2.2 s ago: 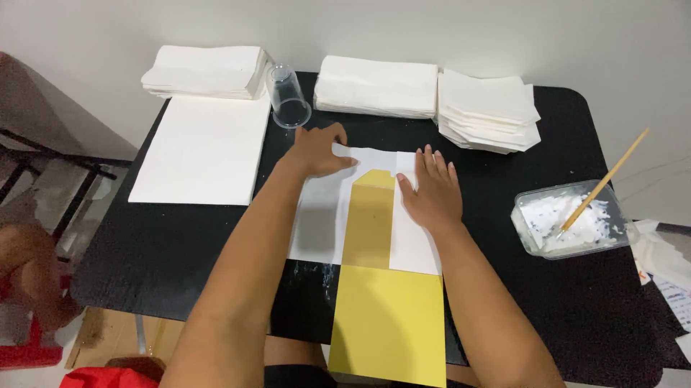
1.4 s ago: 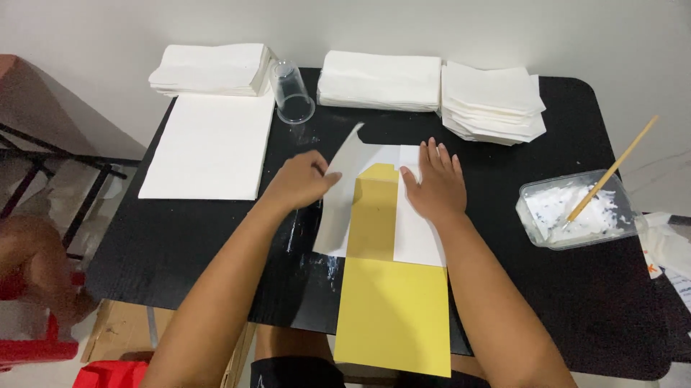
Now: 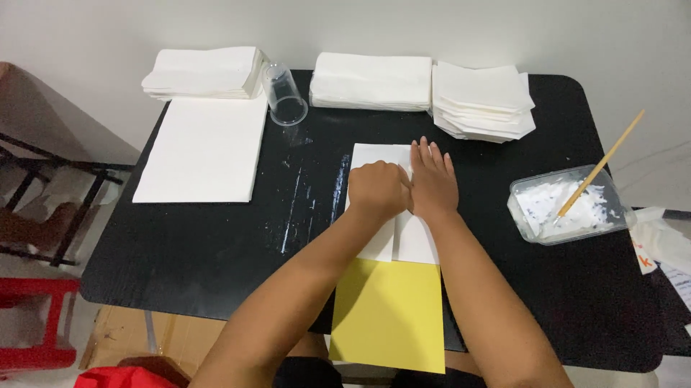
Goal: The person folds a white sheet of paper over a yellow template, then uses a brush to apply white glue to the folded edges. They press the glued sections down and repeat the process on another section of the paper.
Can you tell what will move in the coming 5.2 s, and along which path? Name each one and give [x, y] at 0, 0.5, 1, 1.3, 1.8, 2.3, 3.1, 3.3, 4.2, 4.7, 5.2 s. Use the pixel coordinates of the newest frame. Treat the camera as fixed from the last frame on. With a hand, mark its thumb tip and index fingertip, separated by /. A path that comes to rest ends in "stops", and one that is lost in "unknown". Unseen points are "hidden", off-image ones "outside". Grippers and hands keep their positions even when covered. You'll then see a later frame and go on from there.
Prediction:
white paper sheet: [395, 221] [397, 217] [399, 216] [400, 214] [404, 221] [398, 208] [394, 208] [387, 210] [390, 205] stops
left hand: [398, 180]/[392, 193] [401, 165]/[393, 178] [398, 174]/[394, 187] [395, 172]/[393, 183] [400, 194]/[405, 190] [398, 209]/[398, 185] [389, 217]/[389, 195] [392, 213]/[390, 192] [399, 167]/[387, 139] [392, 244]/[364, 198] [389, 170]/[368, 141]
right hand: [402, 169]/[414, 147] [404, 168]/[415, 146] [408, 157]/[416, 146] [406, 156]/[416, 145] [405, 157]/[416, 146] [399, 160]/[415, 144] [337, 144]/[349, 137] [357, 146]/[365, 130] [385, 272]/[387, 240] stops

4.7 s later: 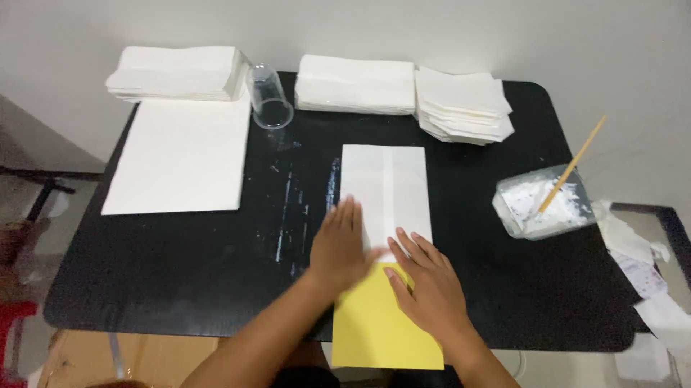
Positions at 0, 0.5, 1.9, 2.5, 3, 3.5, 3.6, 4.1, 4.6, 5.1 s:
white paper sheet: [385, 200] [387, 205] [440, 225] [445, 214] [444, 226] [422, 223] [420, 223] [412, 219] [417, 221] [420, 221]
yellow card template: [382, 289] [382, 289] [440, 311] [443, 312] [444, 314] stops
wooden glue brush: [570, 168] [570, 168] [570, 168] [570, 168] [570, 168] [570, 168] [570, 168] [570, 168] [570, 168] [586, 165]
left hand: [389, 244]/[358, 199] [382, 171]/[358, 141] [418, 378]/outside [464, 270]/[467, 234] [441, 266]/[420, 203] [396, 251]/[382, 237] [383, 250]/[364, 233] [400, 268]/[387, 238] [431, 292]/[431, 256] [433, 290]/[432, 255]
right hand: [388, 272]/[388, 240] [390, 273]/[389, 240] [450, 298]/[447, 264] [452, 297]/[462, 255] [450, 298]/[463, 258] [452, 296]/[459, 257] [454, 295]/[457, 257] [451, 257]/[459, 258] [516, 197]/[524, 224] [590, 150]/[591, 161]

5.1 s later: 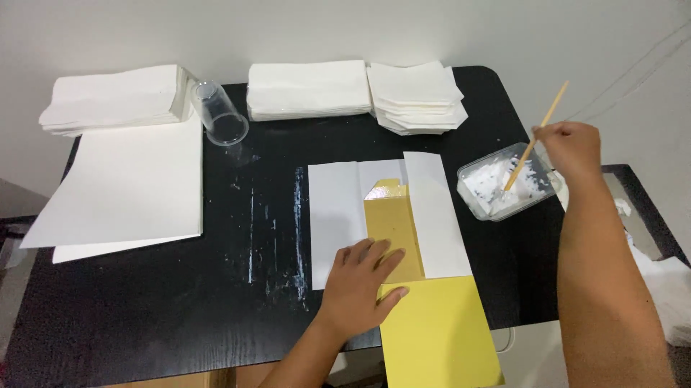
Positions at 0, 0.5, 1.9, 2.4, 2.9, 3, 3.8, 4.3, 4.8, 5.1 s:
white paper sheet: [383, 221] [380, 222] [345, 222] stops
wooden glue brush: [533, 141] [579, 137] [360, 196] [355, 196] [354, 193] [353, 193] [366, 182] [362, 188] [361, 179] [358, 181]
left hand: [405, 289]/[400, 253] [403, 289]/[399, 254] [381, 313]/[365, 270] [381, 313]/[368, 276] stops
right hand: [535, 127]/[538, 136] [579, 136]/[582, 138] [346, 200]/[350, 195] [343, 199]/[348, 194] [343, 195]/[347, 189] [343, 193]/[348, 188] [352, 185]/[359, 181] [349, 190]/[356, 183] [350, 179]/[353, 173] [345, 183]/[350, 176]

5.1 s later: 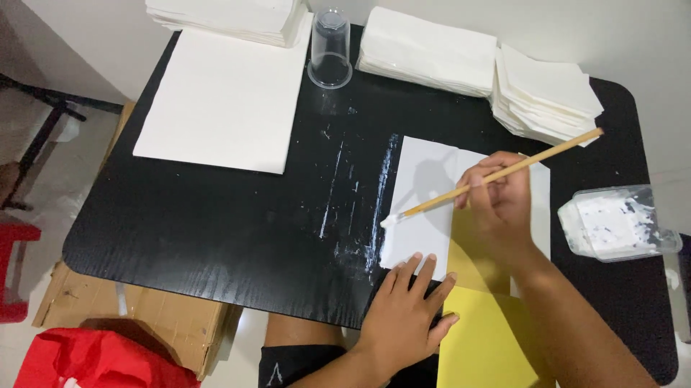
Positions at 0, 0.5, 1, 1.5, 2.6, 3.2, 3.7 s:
wooden glue brush: [493, 177] [511, 165] [497, 141] [486, 133] [473, 112] [504, 100] [493, 106]
right hand: [475, 174]/[484, 167] [487, 163]/[497, 157] [478, 142]/[485, 135] [473, 131]/[480, 126] [460, 106]/[474, 108] [483, 98]/[498, 99] [475, 103]/[489, 102]

